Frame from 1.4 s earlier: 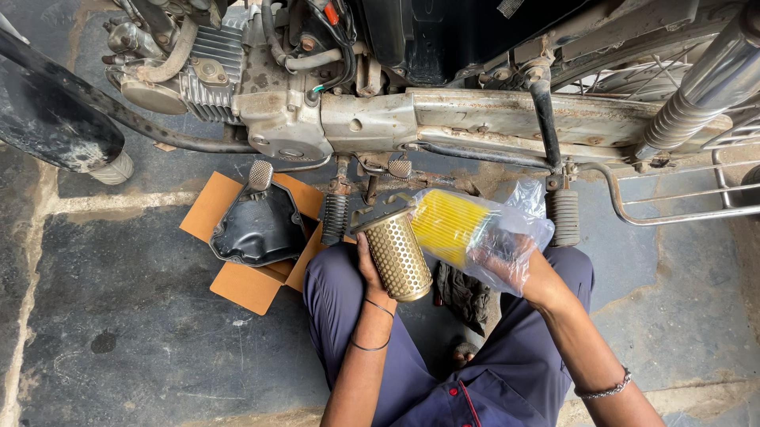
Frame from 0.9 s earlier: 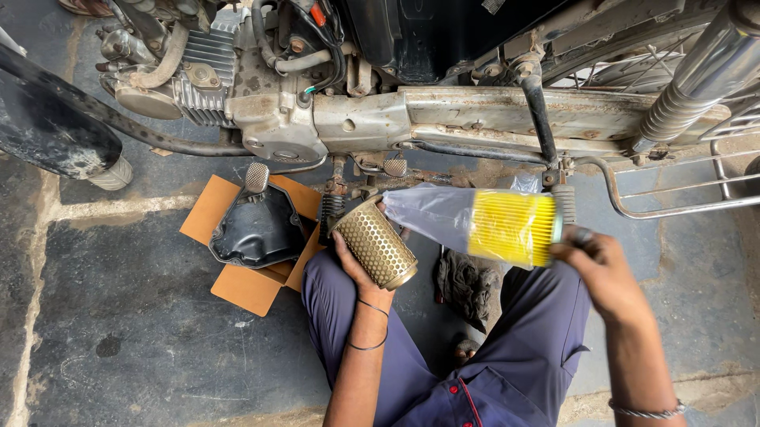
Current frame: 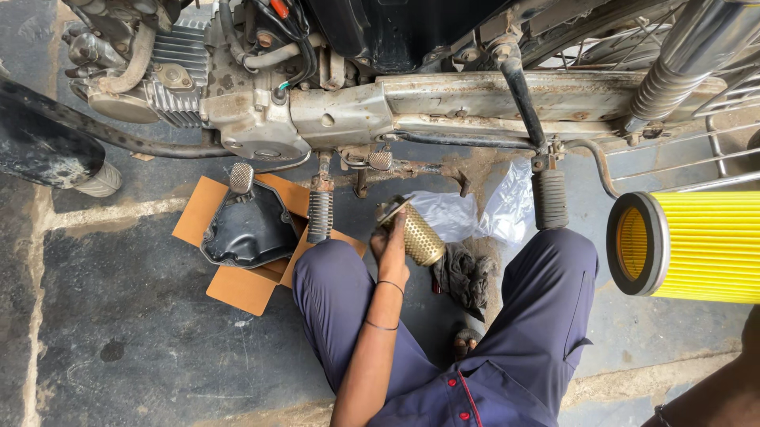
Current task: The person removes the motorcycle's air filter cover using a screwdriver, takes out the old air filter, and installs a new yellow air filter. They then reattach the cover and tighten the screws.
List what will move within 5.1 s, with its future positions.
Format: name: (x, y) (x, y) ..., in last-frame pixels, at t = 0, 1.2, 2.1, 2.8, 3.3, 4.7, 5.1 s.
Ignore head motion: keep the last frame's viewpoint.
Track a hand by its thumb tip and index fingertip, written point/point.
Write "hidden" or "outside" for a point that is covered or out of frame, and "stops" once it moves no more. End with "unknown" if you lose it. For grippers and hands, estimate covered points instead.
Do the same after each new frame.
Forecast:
yellow pleated air filter: (689, 246) (487, 261) (456, 259) (431, 265) (438, 273) (422, 273) (434, 285)
perforated metal filter holder with end cap: (413, 231) (384, 246) (395, 257) (387, 257) (401, 254) (382, 251) (406, 244)
left hand: (403, 212)/(400, 206) (360, 265)/(360, 249) (362, 276)/(384, 240) (373, 253)/(407, 239) (378, 256)/(413, 235) (369, 253)/(413, 234) (380, 252)/(429, 237)
right hand: (752, 310)/(730, 306) (542, 268)/(518, 244) (494, 286)/(490, 272) (450, 317)/(454, 282) (472, 334)/(461, 249) (471, 283)/(472, 245) (471, 242)/(447, 243)

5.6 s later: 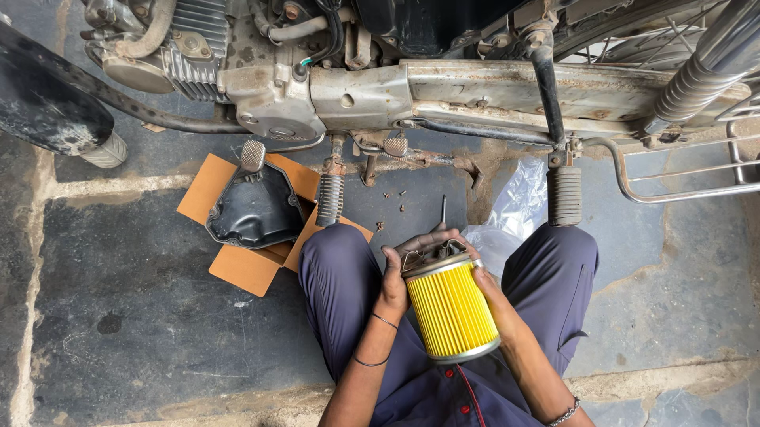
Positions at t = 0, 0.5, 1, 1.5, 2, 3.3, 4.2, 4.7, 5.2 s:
yellow pleated air filter: (452, 311) (456, 318) (456, 302) (439, 286) (408, 254) (443, 297) (473, 233) (455, 229) (449, 212)
perforated metal filter holder with end cap: (437, 259) (450, 270) (457, 280) (438, 267) (463, 256) (444, 280) (525, 205) (515, 221) (513, 226)
left hand: (383, 251)/(447, 232) (385, 261)/(438, 238) (421, 270)/(461, 258) (383, 257)/(422, 231) (370, 275)/(370, 204) (403, 262)/(443, 254) (454, 320)/(384, 203) (414, 297)/(379, 201) (352, 238)/(402, 201)
right hand: (478, 264)/(454, 236) (474, 312)/(486, 249) (463, 334)/(501, 286) (465, 304)/(495, 253) (471, 325)/(518, 230) (459, 338)/(496, 260) (534, 257)/(528, 211) (494, 271)/(512, 236) (477, 270)/(529, 242)

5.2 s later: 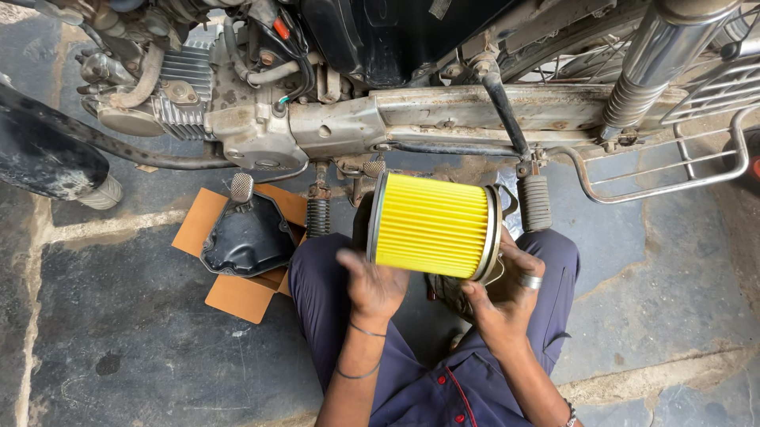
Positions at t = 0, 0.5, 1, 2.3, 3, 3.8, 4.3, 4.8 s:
yellow pleated air filter: (432, 225) (451, 77) (423, 28) (390, 15) (389, 22) (391, 14) (397, 10) (403, 5)
perforated metal filter holder with end cap: (493, 234) (508, 109) (489, 43) (451, 12) (451, 29) (453, 25) (462, 22) (475, 15)
clear plastic bag: (469, 246) (469, 246) (469, 246) (469, 246) (469, 246) (503, 264) (490, 270) (490, 270)
red-handled screwdriver: (431, 230) (431, 230) (431, 230) (431, 230) (431, 230) (431, 230) (427, 215) (426, 220)
dark dirty rag: (449, 293) (449, 293) (449, 293) (449, 293) (449, 293) (461, 277) (442, 269) (442, 269)
left hand: (342, 258)/(388, 219) (363, 96)/(420, 71) (343, 52)/(394, 34) (350, 38)/(380, 8) (368, 51)/(401, 25) (456, 93)/(452, 72) (462, 61)/(469, 78) (467, 51)/(475, 82)
right hand: (463, 278)/(509, 248) (463, 155)/(523, 145) (446, 92)/(506, 84) (453, 33)/(503, 15) (439, 50)/(480, 29) (449, 284)/(455, 279) (424, 265)/(439, 268) (421, 266)/(445, 259)

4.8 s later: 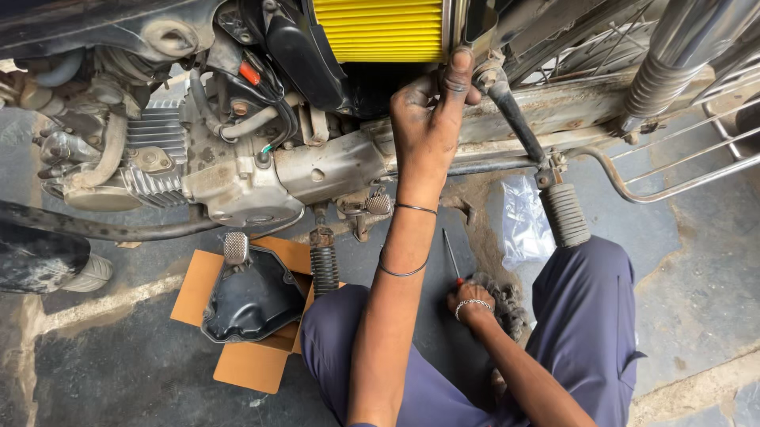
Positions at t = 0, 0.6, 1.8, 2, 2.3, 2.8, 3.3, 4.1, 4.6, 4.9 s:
yellow pleated air filter: (382, 26) (415, 40) (408, 40) (407, 40) (405, 42) (401, 40) (397, 38) (388, 41) stops
perforated metal filter holder with end cap: (463, 24) hidden hidden hidden hidden hidden (459, 31) (453, 32) stops
red-handled screwdriver: (455, 266) (487, 259) (572, 110) (605, 84) (631, 56) (645, 60) (655, 34) (607, 59) (627, 47) (640, 36)
left hand: (462, 63)/(473, 94) (467, 48)/(474, 66) (482, 51)/(492, 71) (484, 48)/(493, 71) (484, 41)/(493, 68) (473, 48)/(487, 72) (477, 40)/(483, 63) (468, 38)/(478, 69) (465, 40)/(482, 86) (465, 46)/(485, 71)
right hand: (442, 292)/(466, 281) (504, 266)/(514, 256) (600, 135)/(601, 67) (629, 109)/(630, 43) (612, 85)/(615, 45) (629, 82)/(632, 73) (626, 73)/(631, 55) (600, 93)/(610, 45) (617, 78)/(633, 57) (632, 84)/(638, 65)

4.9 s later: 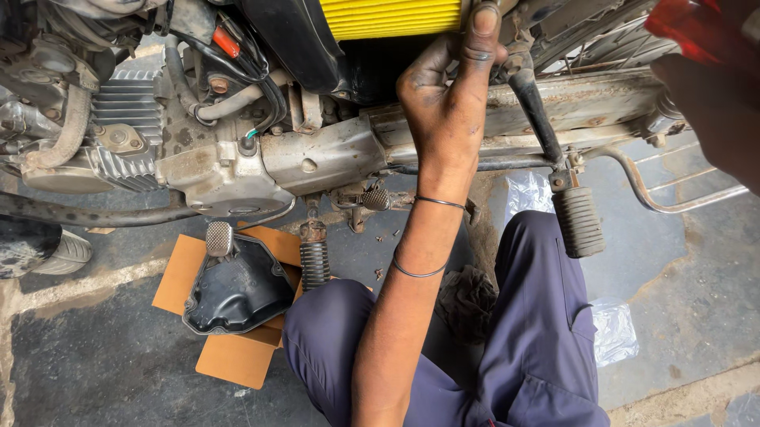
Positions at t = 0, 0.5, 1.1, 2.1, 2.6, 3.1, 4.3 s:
perforated metal filter holder with end cap: (468, 12) (470, 6) (482, 2) (475, 11) (479, 11) (484, 10) (474, 13)
red-handled screwdriver: (691, 24) (682, 21) (691, 19) (686, 17) (704, 11) (698, 12) (527, 315)
left hand: (483, 26)/(502, 57) (490, 25)/(501, 59) (508, 23)/(516, 35) (500, 13)/(519, 35) (506, 7)/(521, 30) (515, 15)/(520, 30) (389, 124)/(436, 190)
right hand: (661, 80)/(669, 59) (666, 80)/(669, 21) (669, 83)/(680, 24) (661, 67)/(689, 45) (645, 62)/(668, 36) (648, 55)/(669, 24) (520, 366)/(516, 339)

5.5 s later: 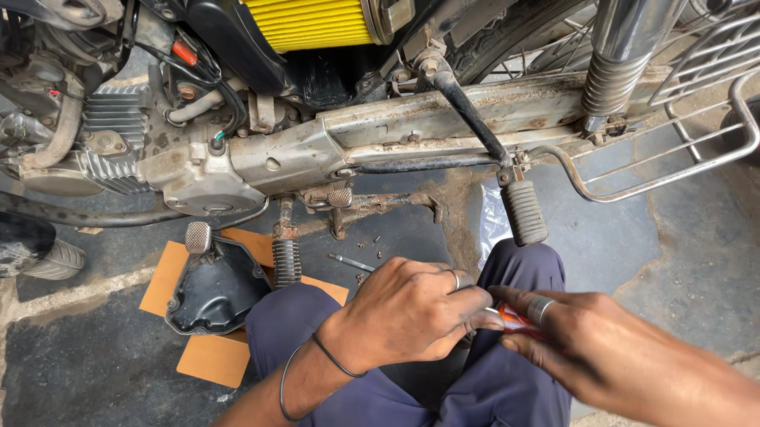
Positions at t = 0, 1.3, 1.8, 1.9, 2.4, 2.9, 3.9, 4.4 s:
yellow pleated air filter: (311, 21) (303, 13) (301, 19) (302, 24) (299, 22) (300, 25) (415, 94) (414, 89)
perforated metal filter holder with end cap: (387, 17) (394, 10) (377, 15) (376, 21) (379, 29) (380, 43) (488, 175) (496, 163)
red-handled screwdriver: (501, 316) (509, 270) (536, 266) (527, 264) (612, 252) (598, 185) (601, 166) (617, 145)
left hand: (481, 324)/(469, 304) (387, 37)/outside (348, 62)/(382, 44) (354, 64)/(375, 50) (387, 106)/(311, 61) (298, 25)/outside (387, 177)/(414, 104) (392, 175)/(399, 92)
right hand: (513, 346)/(508, 316) (561, 330)/(558, 308) (574, 333)/(568, 311) (572, 334)/(566, 314) (513, 242)/(525, 261) (496, 204)/(489, 203) (572, 146)/(537, 159) (569, 144)/(540, 137)

